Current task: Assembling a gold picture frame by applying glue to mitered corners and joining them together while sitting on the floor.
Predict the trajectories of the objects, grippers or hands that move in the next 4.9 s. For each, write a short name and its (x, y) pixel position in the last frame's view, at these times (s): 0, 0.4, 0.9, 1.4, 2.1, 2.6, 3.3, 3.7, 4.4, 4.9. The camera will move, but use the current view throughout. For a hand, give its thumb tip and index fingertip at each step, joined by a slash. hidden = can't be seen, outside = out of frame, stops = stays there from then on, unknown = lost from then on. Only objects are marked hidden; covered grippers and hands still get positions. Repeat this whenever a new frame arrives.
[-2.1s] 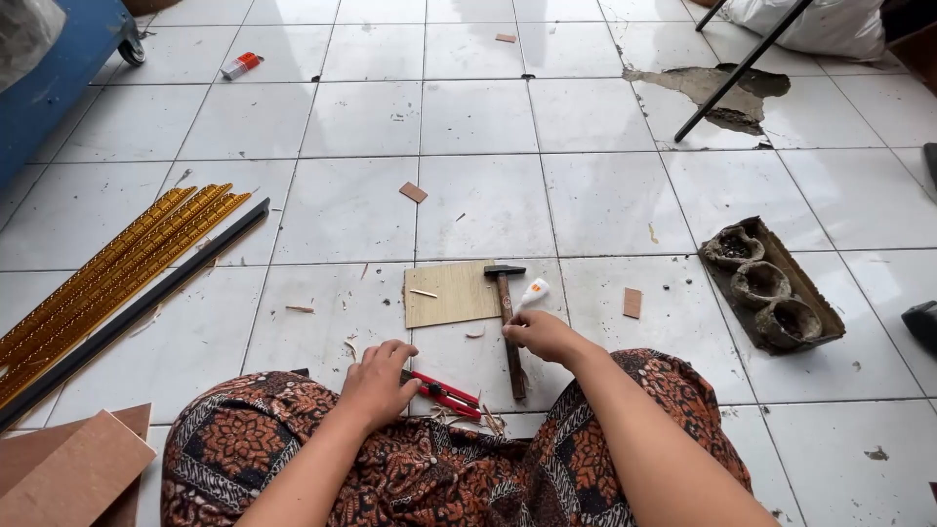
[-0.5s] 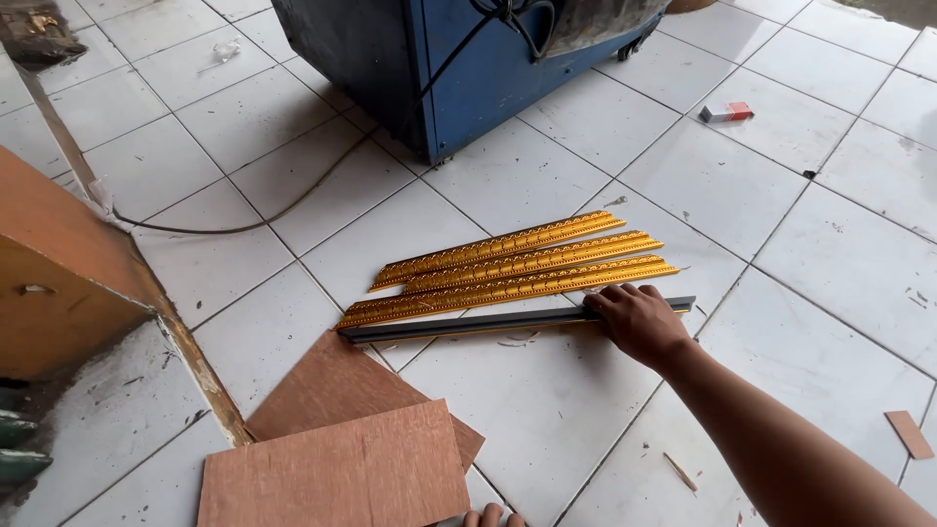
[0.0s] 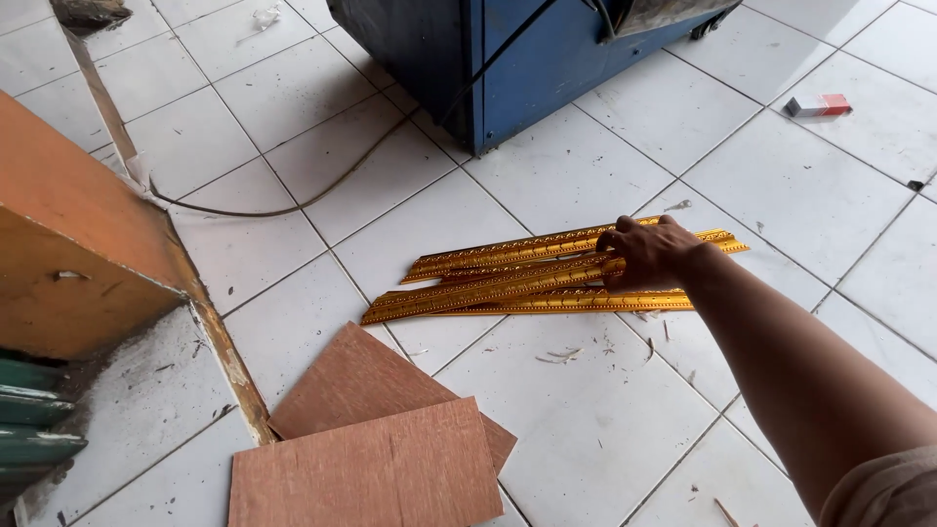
long gold frame molding: (520, 284) (538, 277) outside outside outside outside outside outside outside outside
short gold frame molding: (571, 265) (595, 271) (803, 502) outside outside outside outside outside outside outside
right hand: (606, 280)/(601, 246) (621, 300)/(614, 283) outside outside outside outside outside outside outside outside

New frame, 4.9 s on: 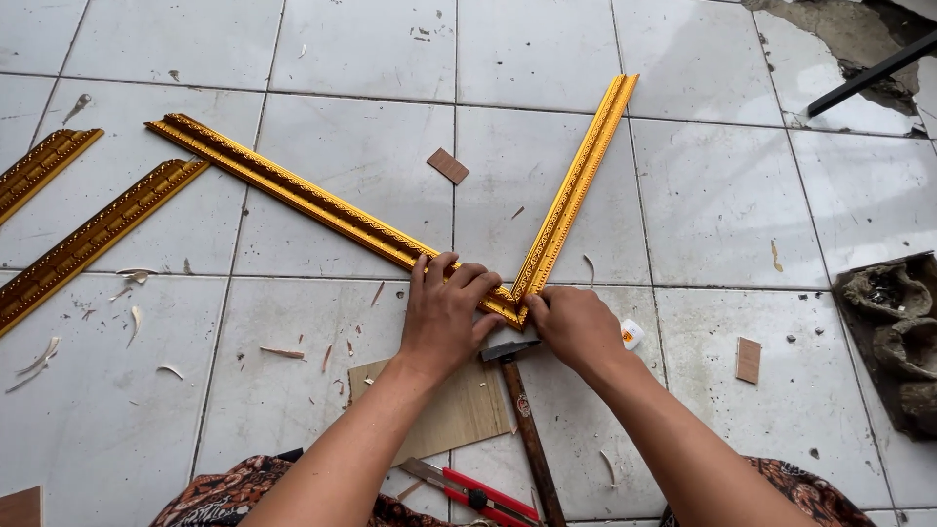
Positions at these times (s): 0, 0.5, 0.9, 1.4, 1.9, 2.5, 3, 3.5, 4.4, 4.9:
small white glue bottle: (630, 334) (630, 334) (630, 334) (630, 334) (630, 334) (618, 338) (609, 342) (523, 372) (536, 362) (545, 358)
left hand: (503, 320)/(497, 284) (499, 319)/(496, 281) (499, 320)/(501, 284) (501, 318)/(501, 283) (509, 301)/(529, 275) (509, 311)/(529, 302) stops
right hand: (537, 298)/(543, 320) (531, 292)/(527, 320) (531, 290)/(533, 321) (526, 292)/(530, 322) (531, 297)/(534, 317) (625, 351)/(598, 323) (606, 364)/(597, 336) (510, 381)/(505, 367) (525, 366)/(542, 375) (534, 360)/(545, 373)

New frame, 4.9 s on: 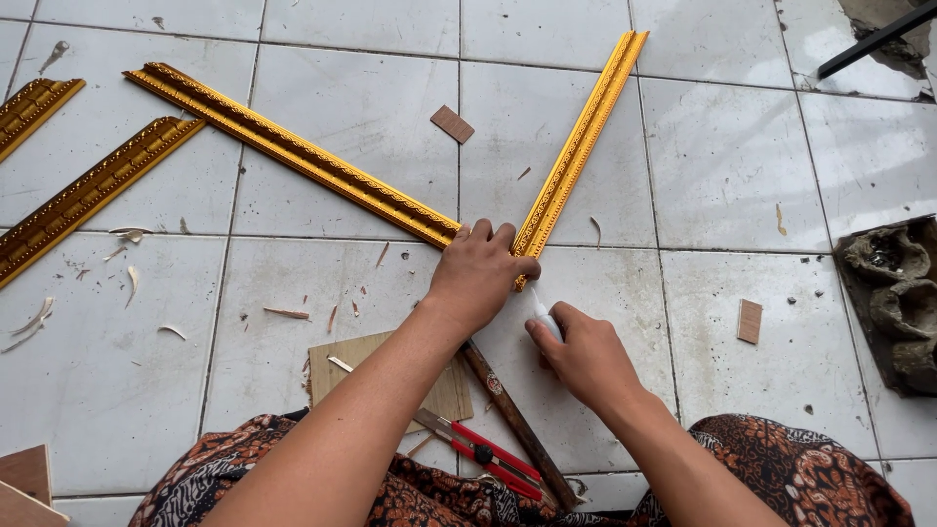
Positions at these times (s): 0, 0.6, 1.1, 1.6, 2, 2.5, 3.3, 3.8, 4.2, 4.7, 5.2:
small white glue bottle: (545, 322) (541, 309) (542, 323) (538, 324) (538, 324) (538, 324) (605, 281) (611, 280) stops
left hand: (510, 279)/(530, 270) (511, 276)/(531, 273) (507, 279)/(529, 270) (508, 279)/(529, 272) (508, 281)/(528, 272) (508, 280)/(528, 271) (510, 278)/(531, 272) (513, 278)/(534, 275) (515, 281)/(535, 275) (515, 275)/(535, 276) (525, 287)/(527, 291)
right hand: (536, 324)/(546, 337) (535, 302)/(538, 313) (530, 319)/(541, 333) (527, 325)/(538, 329) (529, 324)/(538, 327) (529, 324)/(537, 330) (590, 286)/(600, 284) (600, 295)/(637, 280) (527, 301)/(549, 294) (535, 322)/(537, 300) (567, 307)/(559, 305)

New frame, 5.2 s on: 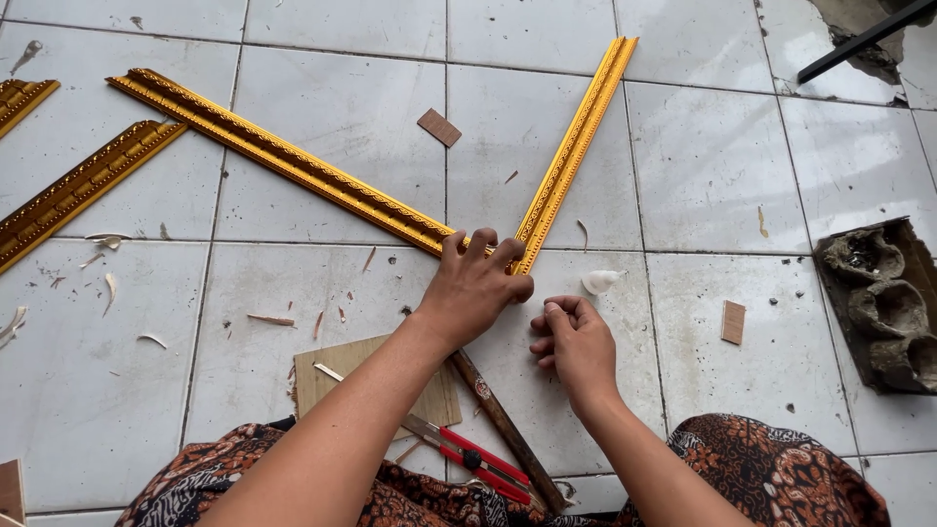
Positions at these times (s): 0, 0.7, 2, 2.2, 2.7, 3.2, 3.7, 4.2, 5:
long gold frame molding: (315, 177) (315, 176) (296, 276) (284, 280) (327, 207) (372, 174) (354, 123) (404, 131) (470, 150)
short gold frame molding: (575, 158) (572, 162) (580, 289) (610, 266) (803, 355) (777, 483) (769, 432) (672, 462) (563, 483)
small white glue bottle: (600, 281) (600, 281) (600, 281) (600, 281) (600, 281) (600, 281) (600, 281) (562, 324) (563, 367)
left hand: (513, 290)/(516, 294) (493, 293)/(489, 243) (427, 367)/(408, 336) (427, 379)/(412, 350) (446, 427)/(402, 332) (498, 387)/(500, 323) (489, 352)/(482, 296) (485, 344)/(492, 300) (489, 349)/(503, 332)
right hand: (555, 309)/(547, 308) (578, 296)/(544, 313) (504, 351)/(492, 363) (501, 382)/(493, 380) (498, 430)/(500, 372) (491, 404)/(494, 359) (619, 321)/(640, 272) (559, 333)/(544, 312) (550, 393)/(544, 368)

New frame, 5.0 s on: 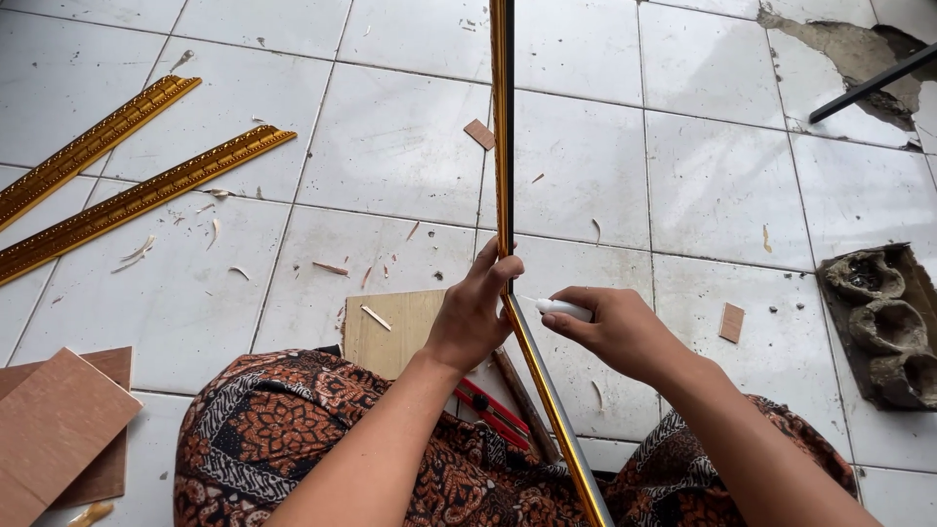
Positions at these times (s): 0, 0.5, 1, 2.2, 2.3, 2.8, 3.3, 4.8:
long gold frame molding: (504, 132) (504, 136) (504, 140) (510, 139) (510, 140) (493, 138) (427, 140) (280, 152)
small white glue bottle: (564, 309) (560, 305) (559, 304) (559, 302) (559, 302) (586, 287) (578, 280) (565, 285)
left hand: (506, 299)/(517, 274) (504, 299)/(518, 275) (505, 300)/(519, 274) (507, 301)/(520, 275) (506, 301)/(520, 274) (508, 299)/(517, 269) (521, 297)/(516, 268) (527, 289)/(491, 270)
right hand: (550, 320)/(549, 309) (542, 317)/(544, 308) (542, 312)/(546, 309) (539, 311)/(551, 328) (541, 311)/(552, 329) (585, 275)/(569, 302) (572, 272)/(556, 295) (549, 284)/(551, 310)

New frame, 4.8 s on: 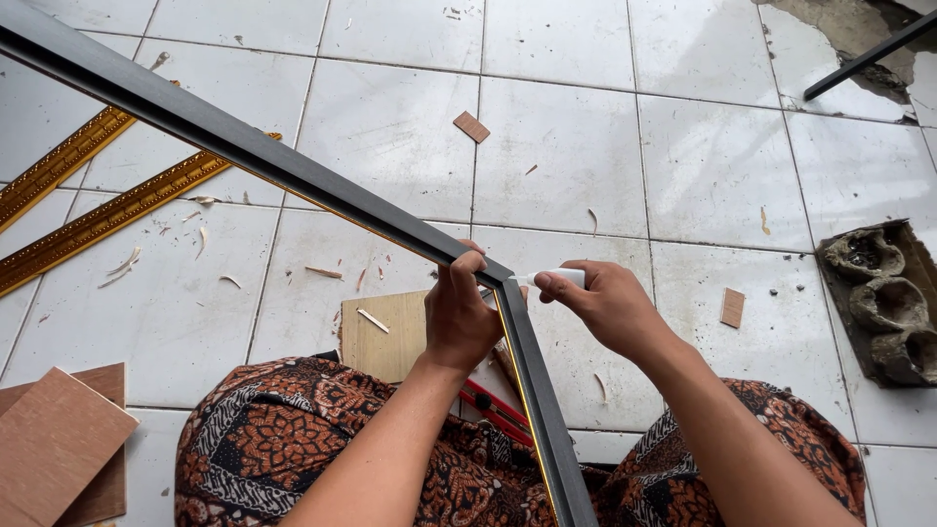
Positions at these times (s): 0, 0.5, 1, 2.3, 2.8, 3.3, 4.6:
long gold frame molding: (256, 154) (259, 154) (264, 154) (271, 140) (290, 134) (311, 131) (378, 153)
short gold frame molding: (545, 407) (547, 407) (548, 408) (540, 400) (526, 401) (525, 401) (595, 189)
small white glue bottle: (558, 278) (559, 279) (560, 277) (607, 277) stops
left hand: (519, 283)/(482, 266) (524, 284)/(482, 266) (519, 282)/(483, 265) (494, 275)/(480, 256) (493, 274)/(471, 256) (455, 277)/(456, 255) (483, 250)/(464, 236)
right hand: (541, 278)/(545, 304) (539, 277)/(547, 303) (542, 274)/(547, 299) (552, 305)/(503, 266) (541, 304)/(533, 290) (476, 346)/(465, 293) (539, 277)/(528, 265)

